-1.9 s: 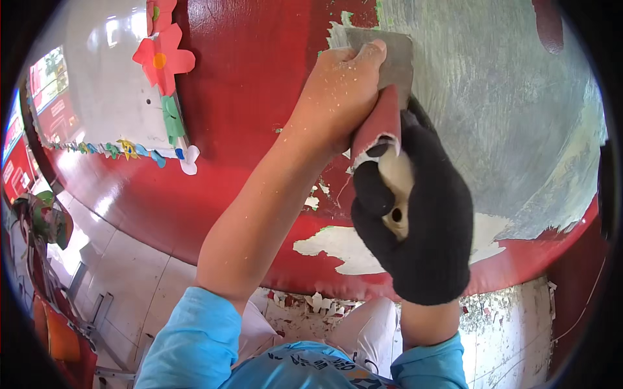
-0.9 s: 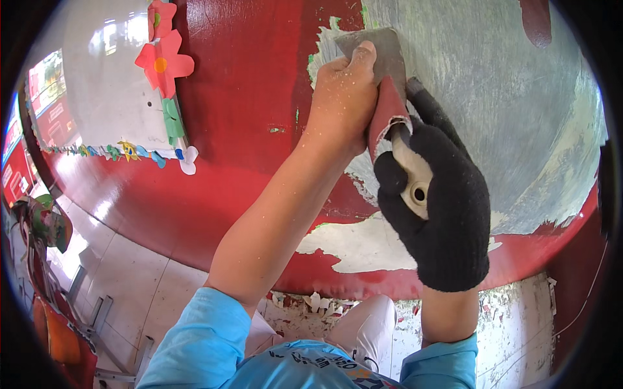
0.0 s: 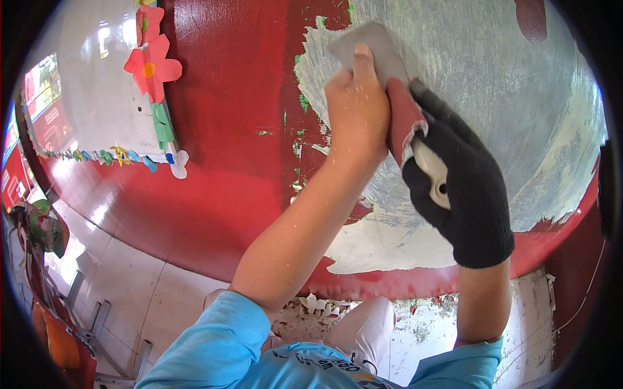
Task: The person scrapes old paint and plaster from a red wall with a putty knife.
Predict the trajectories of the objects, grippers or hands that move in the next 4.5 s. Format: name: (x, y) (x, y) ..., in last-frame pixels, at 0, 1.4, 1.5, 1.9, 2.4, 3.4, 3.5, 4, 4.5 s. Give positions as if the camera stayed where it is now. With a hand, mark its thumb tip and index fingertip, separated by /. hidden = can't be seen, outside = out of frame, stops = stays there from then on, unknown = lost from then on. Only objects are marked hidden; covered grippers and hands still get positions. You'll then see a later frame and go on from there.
metal putty knife with cream handle: (399, 112) (406, 116) (403, 97) (391, 121) (354, 112) (337, 125) (336, 112) (358, 107) (392, 109)
reddish sandpaper piece: (404, 119) (420, 133) (416, 111) (403, 136) (353, 108) (333, 124) (335, 108) (363, 104) (406, 113)
left hand: (356, 42)/(389, 80) (371, 54)/(396, 98) (355, 37)/(395, 81) (353, 51)/(381, 86) (344, 38)/(355, 74) (342, 55)/(335, 84) (349, 47)/(337, 77) (353, 44)/(350, 71) (361, 39)/(375, 87)
right hand: (428, 162)/(420, 133) (432, 152)/(420, 109) (430, 150)/(417, 104) (416, 159)/(409, 119) (359, 151)/(351, 117) (338, 151)/(329, 129) (342, 133)/(344, 105) (353, 158)/(358, 105) (418, 153)/(415, 114)

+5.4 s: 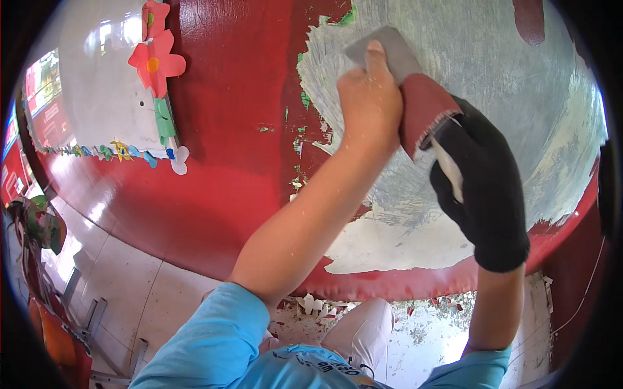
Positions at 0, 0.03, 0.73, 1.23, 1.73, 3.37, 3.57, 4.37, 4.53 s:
metal putty knife with cream handle: (416, 105) (412, 97) (384, 107) (399, 140) (416, 126) (354, 147) (379, 157) (379, 143) (383, 136)
reddish sandpaper piece: (425, 109) (421, 97) (399, 132) (405, 138) (431, 128) (349, 273) (368, 248) (323, 294) (317, 242)
left hand: (361, 34)/(388, 67) (360, 31)/(387, 63) (350, 54)/(363, 101) (362, 90)/(384, 113) (367, 86)/(399, 112) (364, 206)/(371, 210) (371, 181)/(381, 185) (371, 244)/(350, 270) (348, 202)/(349, 220)
right hand: (432, 149)/(425, 118) (433, 138)/(427, 111) (402, 164)/(402, 136) (409, 187)/(419, 198) (434, 168)/(438, 182) (386, 186)/(359, 144) (421, 151)/(386, 164) (431, 150)/(387, 152) (439, 144)/(394, 146)

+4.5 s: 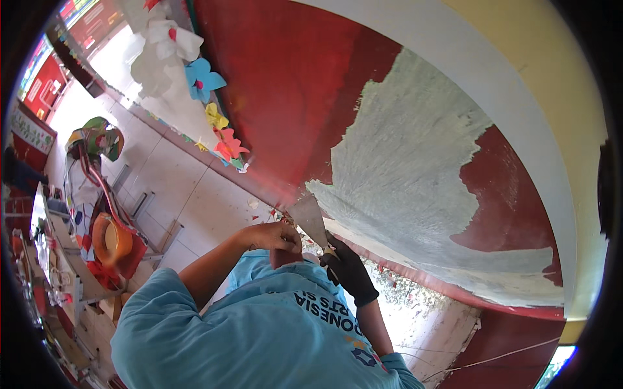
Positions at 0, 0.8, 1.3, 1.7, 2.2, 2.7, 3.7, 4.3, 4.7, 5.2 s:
metal putty knife with cream handle: (320, 237) (377, 236) (376, 216) (382, 202) (382, 204) (387, 211) (394, 222) (397, 219) stops
reddish sandpaper piece: (285, 257) (388, 245) (390, 224) (391, 216) (389, 220) (403, 226) (400, 236) (406, 237) stops
left hand: (297, 252)/(300, 250) (376, 244)/(377, 240) (395, 204)/(376, 207) (410, 199)/(384, 206) (399, 206)/(374, 208) (407, 213)/(377, 215) (407, 215)/(377, 222) (414, 217)/(389, 226) (413, 220)/(391, 223) (412, 218)/(386, 221)
right hand: (327, 258)/(328, 237) (371, 269)/(368, 249) (359, 235)/(345, 228) (302, 217)/(350, 200) (333, 214)/(340, 205) (327, 226)/(354, 217) (377, 234)/(354, 237) (385, 243)/(347, 239) (361, 244)/(351, 232) (346, 240)/(362, 235)

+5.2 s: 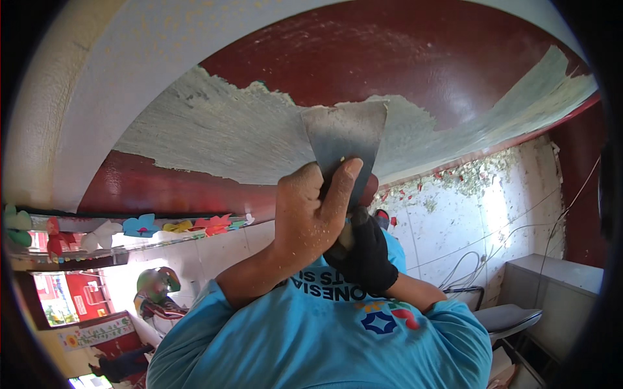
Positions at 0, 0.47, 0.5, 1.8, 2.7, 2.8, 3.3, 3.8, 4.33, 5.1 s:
metal putty knife with cream handle: (349, 181) (339, 185) (339, 187) (289, 190) (274, 194) (278, 190) (322, 181) (340, 184) (343, 174) (302, 177)
reddish sandpaper piece: (369, 190) (365, 197) (364, 199) (305, 212) (289, 215) (290, 214) (339, 197) (358, 195) (358, 188) (315, 199)
left hand: (358, 173)/(340, 196) (348, 171)/(339, 192) (349, 169)/(340, 191) (301, 170)/(280, 191) (288, 172)/(248, 198) (293, 168)/(253, 196) (333, 164)/(303, 194) (353, 165)/(338, 194) (356, 161)/(336, 192) (323, 156)/(277, 195)
right hand: (332, 233)/(337, 221) (335, 229)/(328, 224) (331, 232)/(329, 223) (258, 246)/(282, 208) (289, 210)/(248, 241) (294, 210)/(254, 237) (296, 248)/(313, 220) (327, 215)/(334, 208) (329, 212)/(325, 219) (301, 213)/(279, 232)

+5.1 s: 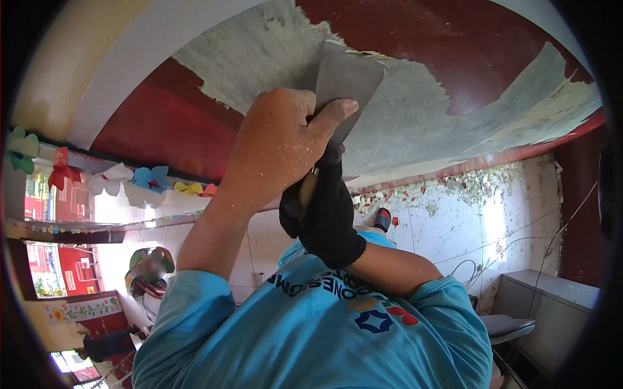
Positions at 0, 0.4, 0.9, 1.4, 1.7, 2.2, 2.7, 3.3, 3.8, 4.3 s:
metal putty knife with cream handle: (329, 131) (316, 138) (327, 127) (355, 132) (362, 129) (362, 146) (341, 173) (353, 216) (402, 212) (442, 200)
reddish sandpaper piece: (342, 149) hidden hidden hidden (378, 144) hidden hidden (318, 174) (366, 171) (413, 179)
left hand: (353, 110)/(305, 143) (341, 117)/(288, 146) (354, 115)/(297, 140) (369, 116)/(338, 142) (369, 120)/(349, 136) (372, 122)/(348, 142) (333, 159)/(330, 164) (348, 184)/(344, 174) (386, 164)/(383, 172) (417, 171)/(413, 166)
right hand: (324, 165)/(297, 191) (319, 160)/(278, 203) (334, 153)/(290, 191) (339, 158)/(327, 170) (338, 176)/(350, 147) (340, 177)/(346, 155) (351, 189)/(335, 201) (354, 231)/(353, 233) (404, 229)/(399, 230) (452, 210)/(436, 219)

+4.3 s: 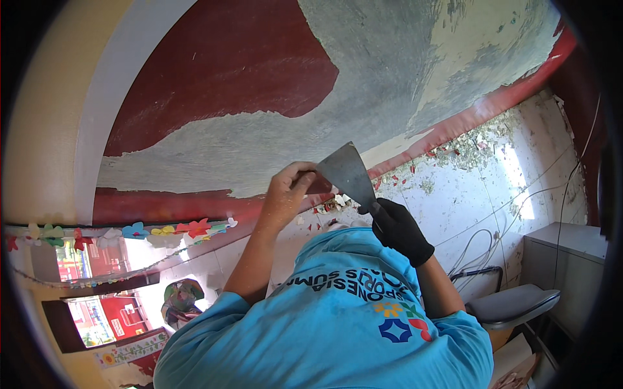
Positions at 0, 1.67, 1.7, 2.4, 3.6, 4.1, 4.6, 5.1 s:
metal putty knife with cream handle: (362, 194) (414, 107) (415, 108) (419, 100) (414, 93) (423, 80) (376, 80) (436, 57)
reddish sandpaper piece: (317, 184) (395, 119) (396, 119) (400, 110) (401, 101) (414, 93) (370, 86) (415, 76)
left hand: (316, 175)/(318, 170) (361, 99)/(391, 88) (360, 100)/(390, 88) (355, 97)/(387, 80) (372, 89)/(401, 80) (374, 79)/(402, 68) (340, 91)/(356, 73) (372, 56)/(407, 49)
right hand: (373, 203)/(364, 215) (444, 132)/(437, 128) (445, 133)/(436, 128) (447, 126)/(443, 116) (453, 121)/(443, 104) (460, 104)/(447, 86) (432, 94)/(405, 72) (480, 82)/(461, 61)

